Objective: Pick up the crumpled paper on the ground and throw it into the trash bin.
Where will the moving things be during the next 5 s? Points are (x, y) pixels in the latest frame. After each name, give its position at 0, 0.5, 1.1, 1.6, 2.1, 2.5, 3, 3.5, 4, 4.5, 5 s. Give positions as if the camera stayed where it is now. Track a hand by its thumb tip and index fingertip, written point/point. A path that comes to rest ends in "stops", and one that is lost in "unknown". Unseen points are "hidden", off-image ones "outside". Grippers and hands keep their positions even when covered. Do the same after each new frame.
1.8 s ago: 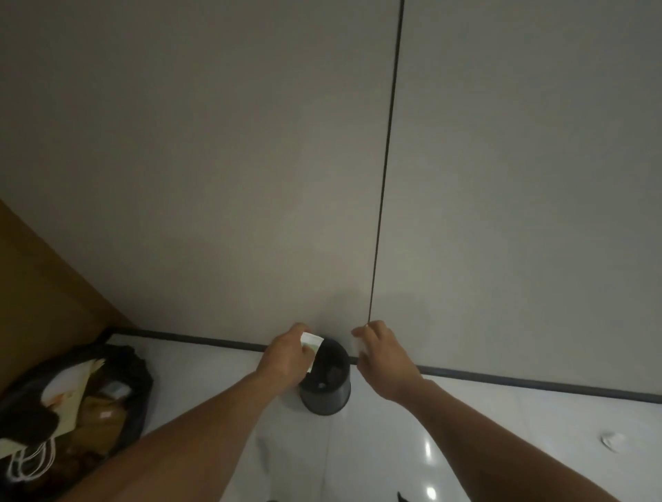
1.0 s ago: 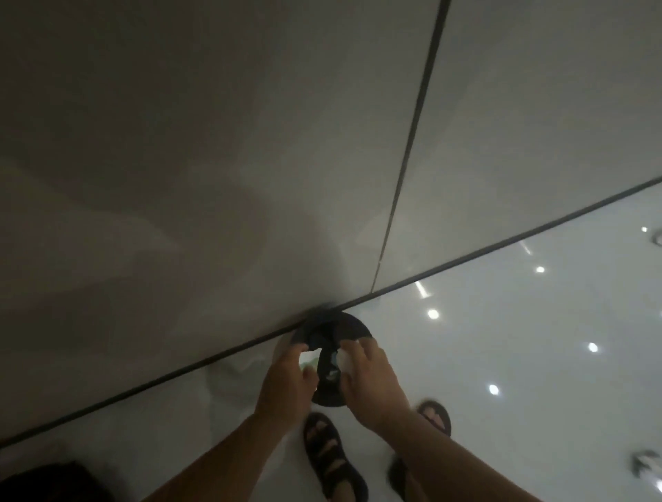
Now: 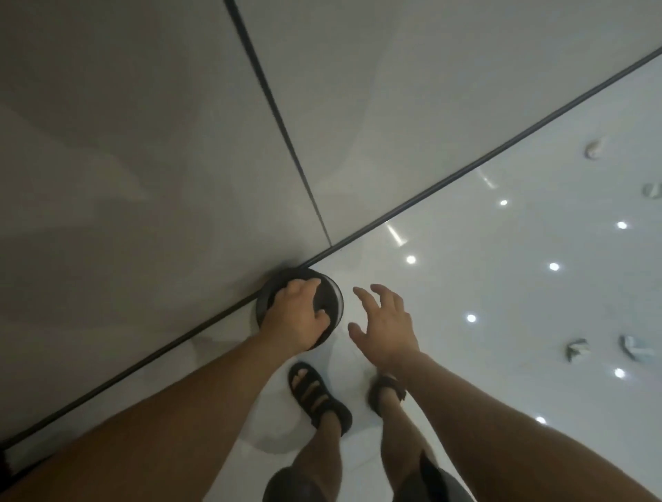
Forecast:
blue and white crumpled paper: (577, 350) (577, 350) (577, 350) (577, 350) (577, 350) (577, 350) (577, 350) (609, 333) (606, 312) outside outside
blue and white crumpled paper: (636, 347) (636, 347) (636, 347) (636, 347) (636, 347) (636, 347) (636, 347) (636, 347) (628, 342) outside outside
left hand: (322, 306)/(313, 273) (548, 359)/(529, 273) outside outside outside outside (624, 327)/(614, 314) (641, 337)/(623, 324) (625, 317)/(616, 311) outside outside
right hand: (346, 320)/(357, 284) (554, 416)/(586, 338) outside outside outside outside (581, 351)/(597, 332) (611, 335)/(630, 321) (625, 346)/(637, 336) outside outside

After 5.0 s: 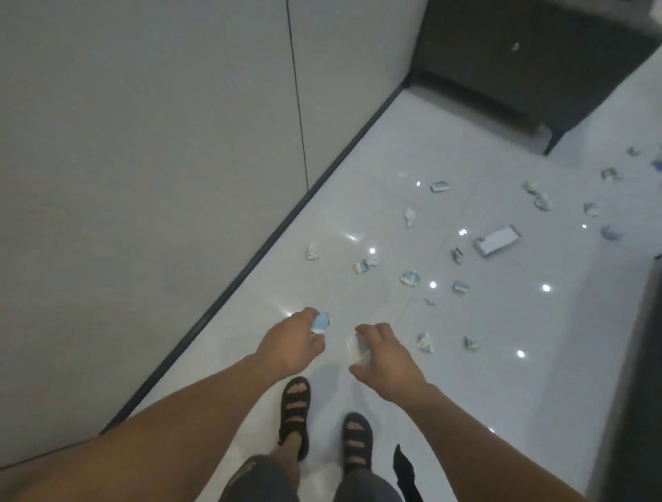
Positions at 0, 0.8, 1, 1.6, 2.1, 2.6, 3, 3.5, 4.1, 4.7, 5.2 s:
blue and white crumpled paper: (320, 324) outside outside outside outside outside outside hidden hidden hidden hidden
blue and white crumpled paper: (358, 348) outside outside outside outside outside outside hidden hidden hidden hidden
left hand: (323, 332)/(318, 320) outside outside outside outside outside outside outside outside outside outside/(481, 484)
right hand: (349, 368)/(354, 328) outside outside outside outside outside outside outside outside outside outside

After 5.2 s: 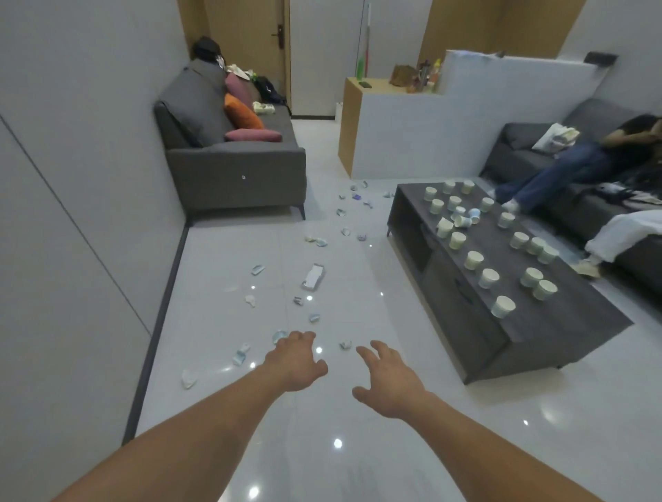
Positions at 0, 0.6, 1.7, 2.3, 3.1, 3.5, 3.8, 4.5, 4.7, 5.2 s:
blue and white crumpled paper: (320, 369) (320, 369) (320, 369) (317, 373) (317, 362) (304, 319) (291, 296) (271, 318) (260, 382) outside
blue and white crumpled paper: (345, 345) (345, 345) (345, 345) (345, 345) (341, 349) (318, 320) (310, 292) (283, 286) (273, 334) outside
left hand: (325, 361)/(311, 332) (338, 280)/(322, 266) (314, 340)/(305, 338) (318, 367)/(308, 369) (319, 361)/(316, 359) (308, 319)/(303, 316) (294, 296)/(288, 292) (280, 317)/(260, 317) (272, 381)/(247, 382) outside
right hand: (353, 387)/(359, 342) (365, 294)/(361, 267) (327, 347)/(319, 332) (321, 375)/(314, 365) (340, 350)/(338, 346) (317, 323)/(311, 318) (308, 295)/(300, 291) (287, 290)/(267, 291) (277, 339)/(253, 343) outside

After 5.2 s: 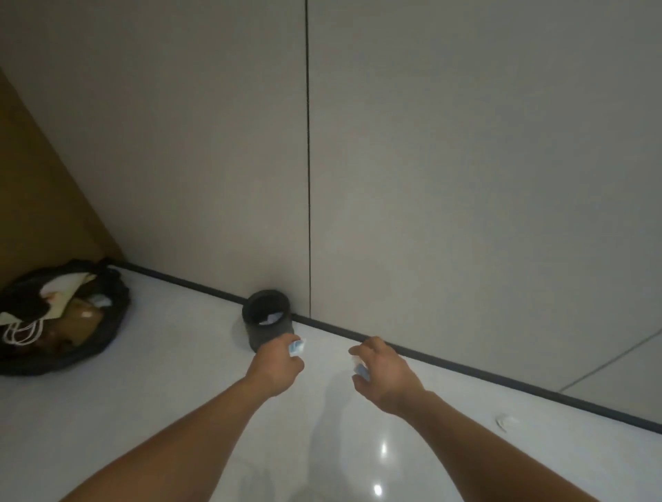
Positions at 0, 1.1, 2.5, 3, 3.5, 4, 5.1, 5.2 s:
blue and white crumpled paper: (296, 348) (212, 251) (261, 301) hidden hidden hidden hidden hidden
blue and white crumpled paper: (361, 370) (237, 259) (267, 307) hidden hidden hidden hidden hidden
left hand: (298, 360)/(298, 338) (211, 255)/(214, 249) (259, 303)/(263, 299) (272, 276)/(281, 270) (289, 296)/(307, 290) (378, 391)/(407, 384) outside outside
right hand: (353, 373)/(349, 347) (238, 266)/(239, 256) (261, 313)/(275, 308) (269, 289)/(291, 287) (286, 325)/(316, 328) (363, 437)/(412, 461) outside outside

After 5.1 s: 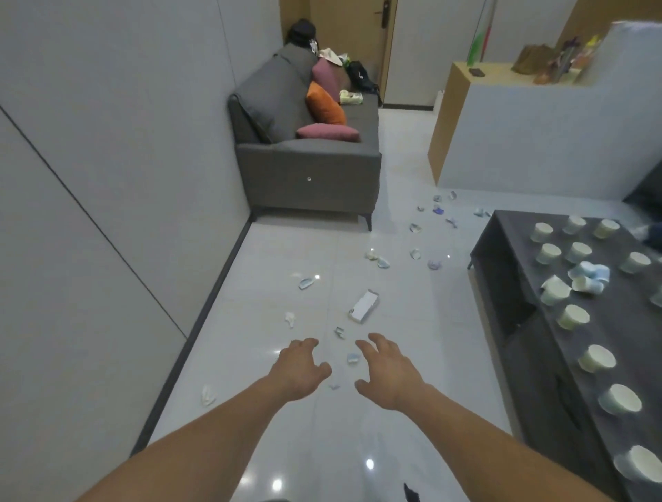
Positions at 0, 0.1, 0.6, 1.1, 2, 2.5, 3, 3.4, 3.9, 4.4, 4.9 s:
small purple paper scrap: (334, 386) (334, 386) (334, 386) (334, 386) (332, 376) (328, 383) (308, 352) (278, 343) (245, 489) outside outside
blue and white crumpled paper: (353, 359) (353, 359) (353, 359) (353, 359) (353, 359) (351, 364) (326, 342) (303, 316) (277, 356) outside hidden
left hand: (329, 364)/(313, 339) (334, 350)/(316, 330) (318, 309)/(307, 305) (324, 366)/(315, 366) (334, 371)/(335, 372) (329, 380)/(332, 378) (308, 348)/(309, 348) (277, 338)/(277, 337) (266, 416)/(263, 410) outside unknown
right hand: (356, 378)/(359, 337) (360, 363)/(361, 326) (346, 325)/(343, 307) (339, 367)/(333, 356) (333, 383)/(329, 372) (351, 367)/(348, 359) (326, 346)/(318, 339) (306, 323)/(293, 316) (283, 362)/(259, 365) outside unknown

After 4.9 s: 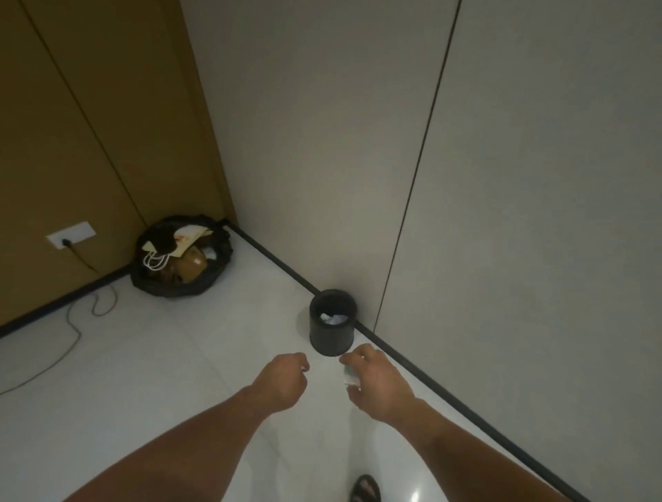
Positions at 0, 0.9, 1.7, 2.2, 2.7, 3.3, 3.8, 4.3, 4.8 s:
small purple paper scrap: (336, 381) (285, 255) (327, 291) hidden hidden hidden hidden hidden hidden
blue and white crumpled paper: (352, 377) (309, 257) (339, 297) hidden hidden hidden hidden hidden hidden
left hand: (298, 372)/(305, 365) (282, 249)/(286, 252) (330, 290)/(331, 291) (325, 300)/(331, 298) (342, 276)/(353, 276) (390, 318)/(413, 322) (468, 467)/(508, 479) outside outside
right hand: (349, 382)/(340, 352) (308, 265)/(310, 250) (333, 302)/(341, 297) (326, 313)/(337, 311) (344, 285)/(363, 289) (374, 335)/(409, 350) outside outside outside

